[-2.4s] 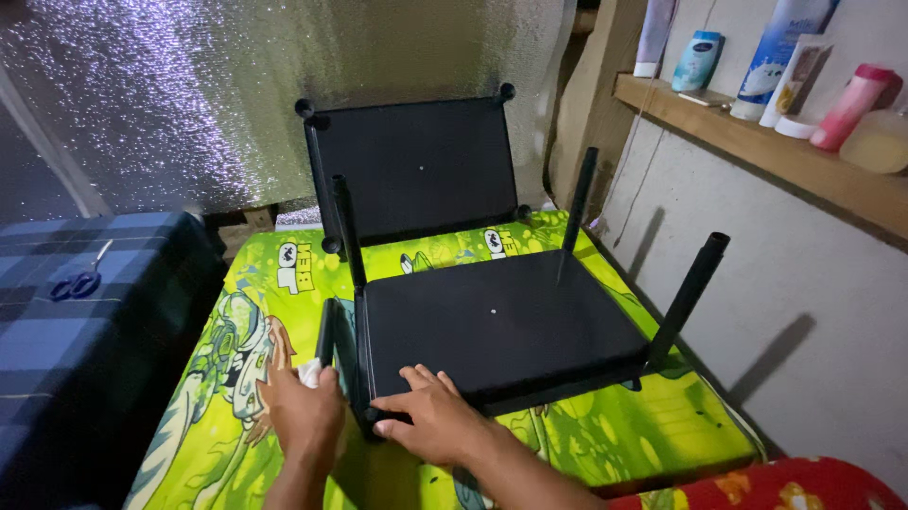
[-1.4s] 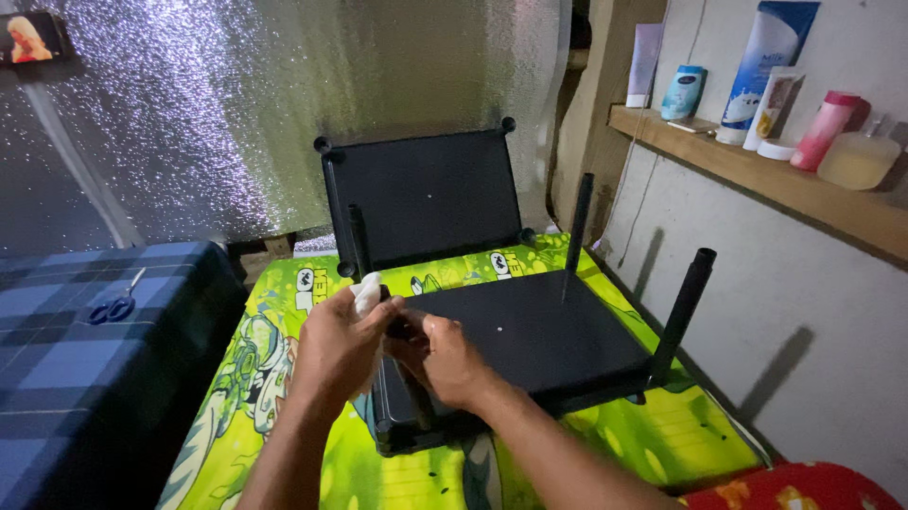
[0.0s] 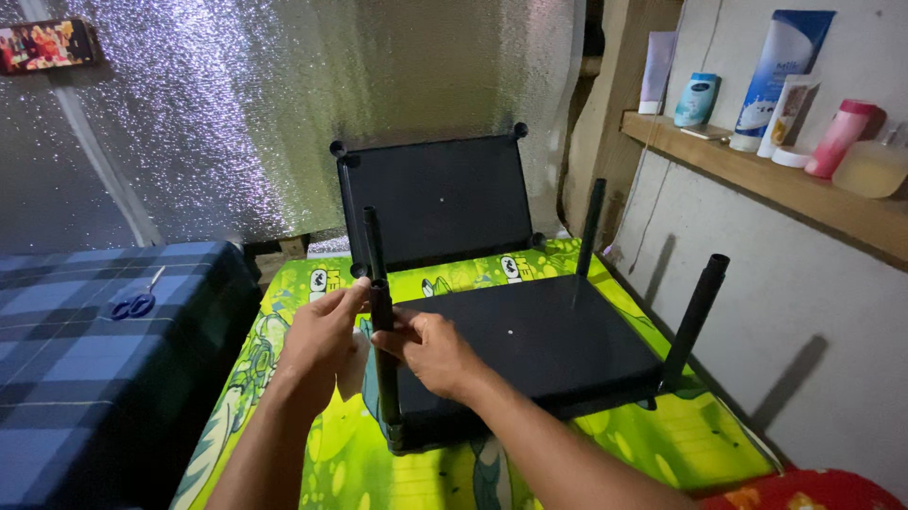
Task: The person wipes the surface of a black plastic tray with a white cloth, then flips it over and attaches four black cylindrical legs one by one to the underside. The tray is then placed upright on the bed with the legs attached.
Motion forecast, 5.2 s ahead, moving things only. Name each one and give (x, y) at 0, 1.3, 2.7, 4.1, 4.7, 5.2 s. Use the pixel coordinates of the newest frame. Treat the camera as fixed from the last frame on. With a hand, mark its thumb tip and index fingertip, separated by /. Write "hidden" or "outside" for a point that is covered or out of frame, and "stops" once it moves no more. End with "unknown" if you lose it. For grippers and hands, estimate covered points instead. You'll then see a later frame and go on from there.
black cylindrical leg: (386, 361) (389, 376) (398, 369) (392, 364) (392, 395) (396, 386)
white cloth: (350, 366) (359, 369) (372, 311) (387, 377) (370, 321) (371, 318)
left hand: (362, 284)/(375, 300) (373, 295)/(377, 317) (381, 310)/(393, 317) (355, 324)/(395, 331) (395, 305)/(396, 314) (413, 317)/(366, 308)
right hand: (379, 337)/(373, 333) (391, 336)/(372, 343) (389, 299)/(365, 317) (402, 315)/(368, 328) (462, 376)/(450, 366) outside/(839, 316)

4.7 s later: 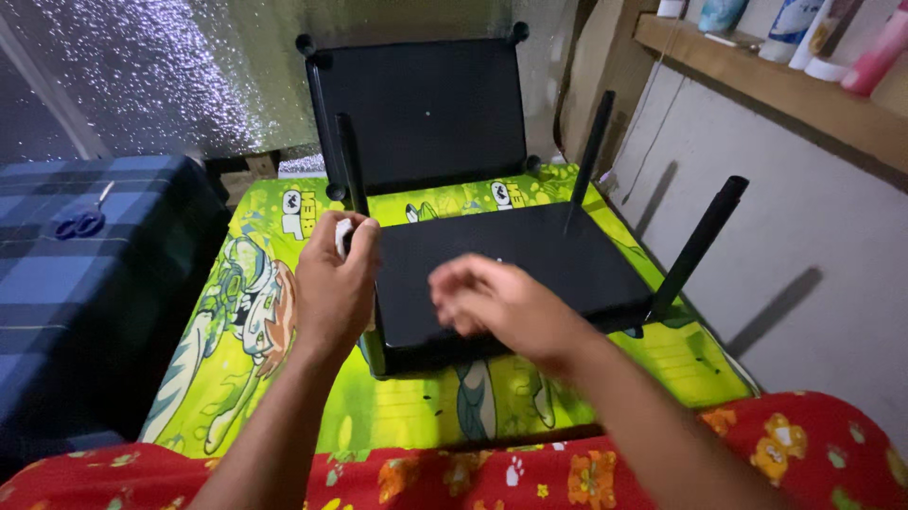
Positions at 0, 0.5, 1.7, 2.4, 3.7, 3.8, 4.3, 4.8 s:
black plastic tray: (502, 269) (502, 269) (505, 269) (505, 264) (468, 218) (464, 219) (457, 187) (462, 185)
black cylindrical leg: (370, 319) (375, 309) (358, 288) (317, 193) hidden hidden hidden hidden
white cloth: (343, 237) (345, 234) (376, 352) (326, 291) (199, 40) (198, 46) (203, 81) (232, 112)
left hand: (373, 219)/(374, 230) (393, 233)/(339, 223) (405, 353)/(375, 342) (350, 282)/(319, 277) (268, 48)/(237, 80) (267, 52)/(240, 83) (247, 68)/(244, 97) (261, 94)/(251, 148)
right hand: (449, 300)/(436, 288) outside (623, 309)/(676, 285) (680, 243)/(695, 241) (728, 103)/(741, 70) (709, 109)/(699, 106) (686, 133)/(679, 176) (685, 139)/(666, 164)

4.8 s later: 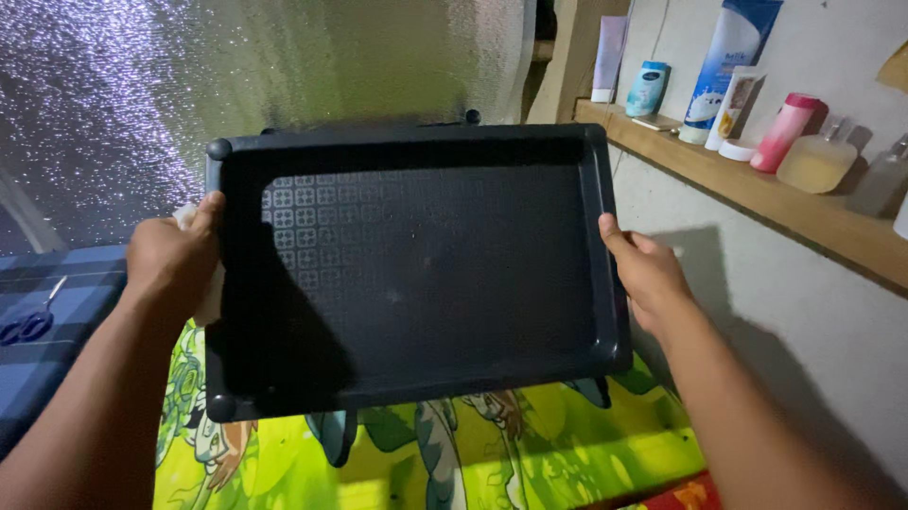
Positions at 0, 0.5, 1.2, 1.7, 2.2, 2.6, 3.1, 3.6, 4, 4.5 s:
black plastic tray: (414, 269) (405, 245) (401, 239) (401, 241) (401, 243) (404, 236) (410, 231) (407, 234) (411, 235) (413, 240)
white cloth: (187, 220) (202, 244) (208, 245) (212, 260) (144, 277) (190, 296) (205, 285) (203, 299) (213, 298) (188, 337)
left hand: (216, 202)/(206, 250) (221, 234)/(224, 268) (222, 260)/(241, 252) (224, 258)/(238, 270) (176, 266)/(189, 284) (226, 284)/(238, 315) (240, 273)/(252, 298) (242, 287)/(254, 315) (237, 290)/(248, 324) (261, 335)/(269, 295)
right hand: (606, 221)/(598, 238) (595, 251)/(577, 265) (580, 233)/(575, 223) (576, 239)/(570, 234) (600, 249)/(584, 253) (601, 248)/(588, 248) (599, 244)/(591, 244) (596, 246)/(595, 254) (658, 285)/(648, 276) (571, 312)/(601, 258)

